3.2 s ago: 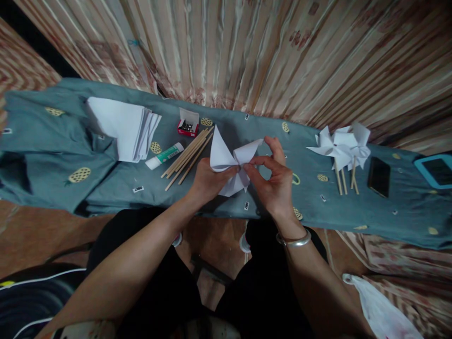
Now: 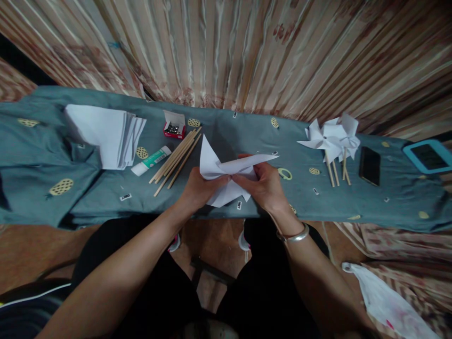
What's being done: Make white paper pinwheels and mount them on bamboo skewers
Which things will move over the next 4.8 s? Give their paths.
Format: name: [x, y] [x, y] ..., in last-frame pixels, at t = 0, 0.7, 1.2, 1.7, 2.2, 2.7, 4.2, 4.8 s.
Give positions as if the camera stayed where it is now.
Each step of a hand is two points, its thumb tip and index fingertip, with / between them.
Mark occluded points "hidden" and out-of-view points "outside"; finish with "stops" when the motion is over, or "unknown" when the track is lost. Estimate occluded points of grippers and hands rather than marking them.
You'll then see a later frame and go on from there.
white paper pinwheel: [230, 174] [230, 174] [231, 175] [230, 172] [229, 171] [171, 138] [80, 104] [91, 104]
left hand: [231, 177]/[226, 174] [229, 178]/[230, 175] [234, 179]/[230, 174] [230, 174]/[226, 170] [230, 173]/[227, 170] [172, 137]/[168, 135] [82, 108]/[76, 103] [96, 106]/[83, 97]
right hand: [231, 176]/[236, 160] [235, 174]/[238, 166] [233, 176]/[237, 169] [241, 172]/[242, 164] [242, 171]/[243, 167] [241, 163]/[240, 163] [173, 125]/[176, 130] [164, 130]/[168, 129]

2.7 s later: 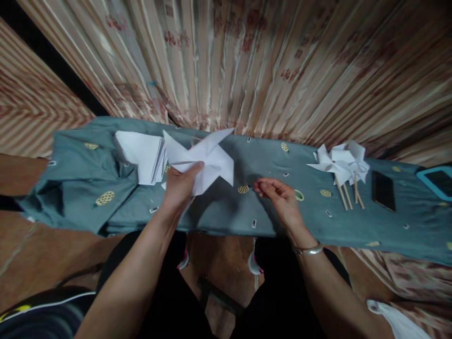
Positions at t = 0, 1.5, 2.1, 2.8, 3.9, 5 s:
white paper pinwheel: [203, 161] [142, 136] [150, 136] [187, 145] [232, 163] [226, 160]
left hand: [206, 161]/[199, 158] [144, 139]/[139, 135] [154, 138]/[145, 131] [188, 146]/[183, 145] [233, 165]/[229, 161] [230, 159]/[224, 157]
right hand: [259, 184]/[257, 183] [199, 148]/[199, 151] [191, 152]/[194, 150] [250, 186]/[246, 185] [250, 192]/[247, 194] [246, 193]/[239, 194]

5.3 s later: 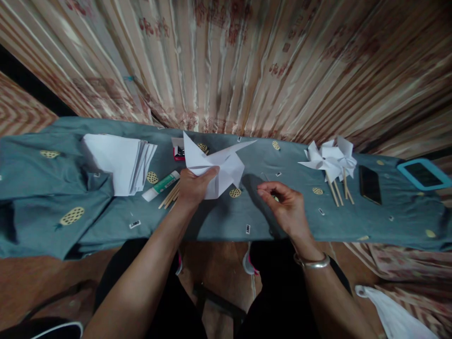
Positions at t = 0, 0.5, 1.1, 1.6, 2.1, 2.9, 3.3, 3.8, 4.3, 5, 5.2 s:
white paper pinwheel: [218, 168] [232, 178] [232, 182] [232, 182] [233, 183] [229, 180] [238, 187] stops
left hand: [221, 168]/[216, 166] [236, 181]/[233, 178] [236, 183]/[234, 181] [236, 185]/[234, 183] [239, 188]/[236, 183] [236, 182]/[230, 176] [241, 190]/[236, 183] [242, 194]/[237, 189] [242, 192]/[237, 191] [239, 190]/[237, 187] [239, 190]/[236, 188]
right hand: [258, 191]/[256, 190] [242, 188]/[238, 186] [239, 186]/[243, 185] [240, 187]/[244, 188] [239, 187]/[245, 184] [247, 182]/[255, 178] [250, 183]/[244, 179] [243, 194]/[242, 185] stops

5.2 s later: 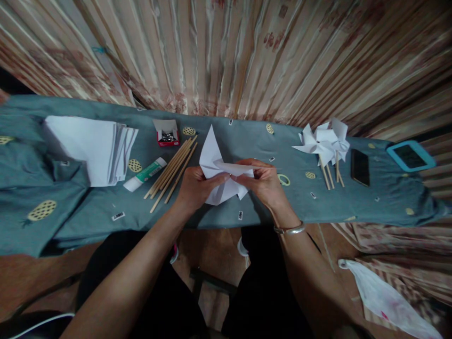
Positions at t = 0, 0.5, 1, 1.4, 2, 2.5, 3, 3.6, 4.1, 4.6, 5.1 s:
white paper pinwheel: [227, 175] [226, 176] [223, 178] [224, 177] [227, 177] [226, 177] [226, 180] [241, 180] [240, 189] [240, 195] [249, 192]
bamboo skewer: hidden hidden hidden hidden hidden hidden hidden hidden [193, 161] [231, 176] [240, 183]
left hand: [230, 176]/[226, 174] [227, 176]/[223, 177] [229, 177]/[224, 176] [227, 176]/[225, 174] [228, 179]/[224, 174] [228, 180]/[224, 178] [231, 182]/[224, 180] [190, 160]/[193, 154] [191, 161]/[195, 156] [230, 180]/[232, 176] [233, 188]/[235, 192]
right hand: [232, 177]/[234, 169] [231, 178]/[232, 171] [231, 175]/[231, 173] [229, 177]/[231, 171] [228, 177]/[232, 169] [228, 178]/[233, 169] [229, 182]/[232, 174] [254, 186]/[251, 177] [252, 193]/[246, 185] [262, 198]/[252, 190] [267, 198]/[265, 184]

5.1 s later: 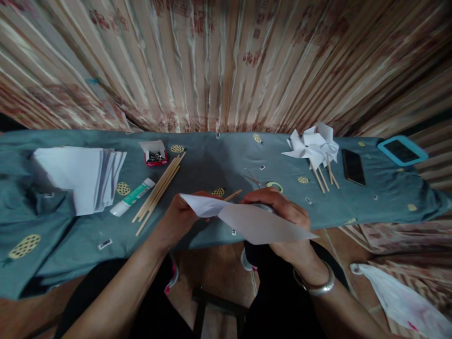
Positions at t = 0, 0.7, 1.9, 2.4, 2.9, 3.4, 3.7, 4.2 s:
white paper pinwheel: [232, 211] [229, 214] [229, 209] [229, 207] [229, 202] [234, 182] [226, 159] [227, 151]
silver thumbtack: hidden hidden hidden hidden hidden [234, 182] [226, 159] [227, 151]
bamboo skewer: [226, 200] [229, 201] hidden hidden hidden [210, 200] [208, 188] [212, 189]
left hand: [218, 206]/[222, 209] [218, 210]/[223, 211] [220, 216]/[217, 218] [219, 216]/[216, 219] [216, 214]/[217, 206] [212, 206]/[213, 201] [210, 197]/[211, 190] [217, 193]/[215, 184]
right hand: [250, 215]/[246, 201] [247, 218]/[244, 204] [246, 211]/[235, 201] [246, 208]/[233, 201] [242, 203]/[236, 197] [250, 178]/[247, 165] [264, 164]/[255, 161] [245, 176]/[242, 177]

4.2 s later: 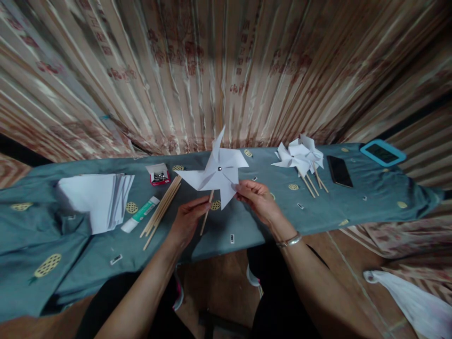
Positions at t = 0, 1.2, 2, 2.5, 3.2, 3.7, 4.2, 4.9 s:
bamboo skewer: [210, 202] [211, 206] [213, 205] [213, 203] [213, 211] stops
left hand: [214, 205]/[212, 197] [215, 206]/[214, 201] [216, 207]/[213, 200] [216, 207]/[214, 199] [218, 208]/[218, 200] [219, 209]/[217, 202] [216, 207]/[215, 203] [218, 210]/[216, 206]
right hand: [235, 188]/[234, 189] [225, 193]/[226, 202] [239, 186]/[241, 183] [236, 190]/[238, 188] [225, 200]/[227, 200] [220, 201]/[222, 204] [215, 208]/[217, 212] [247, 184]/[247, 182]

